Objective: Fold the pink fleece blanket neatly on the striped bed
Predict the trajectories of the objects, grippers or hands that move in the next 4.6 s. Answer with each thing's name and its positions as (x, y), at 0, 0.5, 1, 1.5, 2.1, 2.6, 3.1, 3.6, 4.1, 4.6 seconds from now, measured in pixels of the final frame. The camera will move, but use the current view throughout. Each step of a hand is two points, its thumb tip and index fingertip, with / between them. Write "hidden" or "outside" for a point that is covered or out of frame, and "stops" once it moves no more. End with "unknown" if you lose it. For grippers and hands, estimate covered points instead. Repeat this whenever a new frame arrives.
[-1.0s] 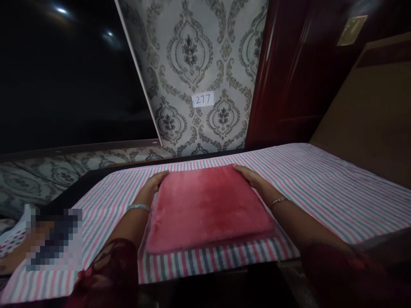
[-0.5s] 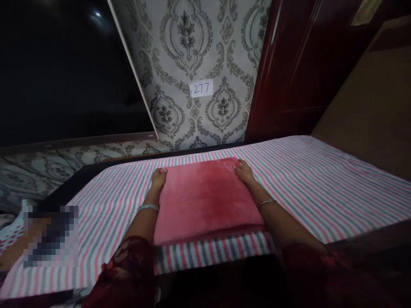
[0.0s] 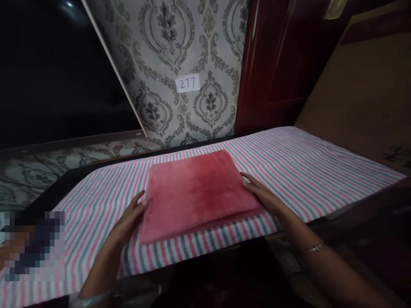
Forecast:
left hand: (150, 197)/(147, 190) (155, 212)/(147, 199) (157, 227)/(143, 206) (199, 211)/(190, 188) (187, 219)/(178, 200) (178, 222)/(168, 203) (178, 200)/(171, 184) unknown
right hand: (240, 180)/(237, 173) (241, 192)/(244, 175) (246, 199)/(248, 179) (218, 209)/(213, 189) (225, 217)/(218, 198) (226, 217)/(220, 199) (221, 190)/(216, 171) (204, 192)/(203, 177) (204, 191)/(202, 176) (243, 228)/(233, 209)

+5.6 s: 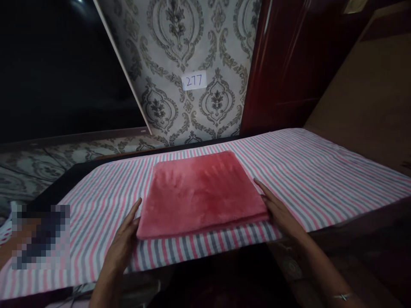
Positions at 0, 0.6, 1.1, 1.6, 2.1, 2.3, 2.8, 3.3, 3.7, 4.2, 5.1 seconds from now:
folded pink fleece blanket: (199, 192) (201, 192) (198, 175) (203, 204) stops
left hand: (140, 215)/(137, 201) (150, 233)/(153, 217) (114, 176)/(110, 174) (160, 158)/(158, 166) (162, 168)/(162, 170) (161, 167)/(162, 168) (175, 146)/(175, 144) (165, 156)/(168, 152) (164, 156)/(165, 151) (181, 151)/(182, 147) (175, 154)/(177, 150)
right hand: (261, 198)/(252, 182) (263, 214)/(249, 194) (273, 164)/(269, 153) (231, 154)/(225, 162) (228, 160)/(229, 163) (230, 159)/(229, 164) (210, 136)/(210, 133) (235, 147)/(225, 143) (235, 146)/(223, 143) (214, 145)/(205, 144) (229, 146)/(219, 143)

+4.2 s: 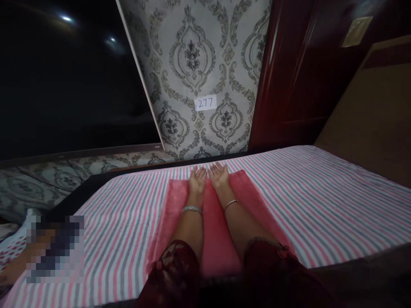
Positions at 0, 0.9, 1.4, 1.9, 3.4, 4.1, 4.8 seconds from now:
left hand: (192, 167)/(193, 162) (186, 169)/(189, 165) (183, 169)/(185, 166) (181, 169)/(185, 166) (179, 168)/(181, 166) (167, 160)/(169, 160) (175, 204)/(167, 198)
right hand: (225, 161)/(216, 160) (239, 163)/(229, 159) (241, 163)/(230, 159) (241, 163)/(229, 160) (242, 164)/(231, 161) (260, 159)/(256, 158) (253, 193)/(252, 188)

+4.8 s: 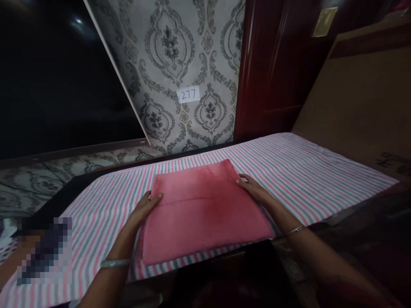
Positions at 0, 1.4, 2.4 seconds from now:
folded pink fleece blanket: (200, 208) (210, 199) (204, 191)
left hand: (164, 196)/(156, 192) (169, 188)/(163, 184) (164, 190)/(155, 180)
right hand: (236, 180)/(235, 176) (243, 178)/(242, 171) (237, 153)/(235, 145)

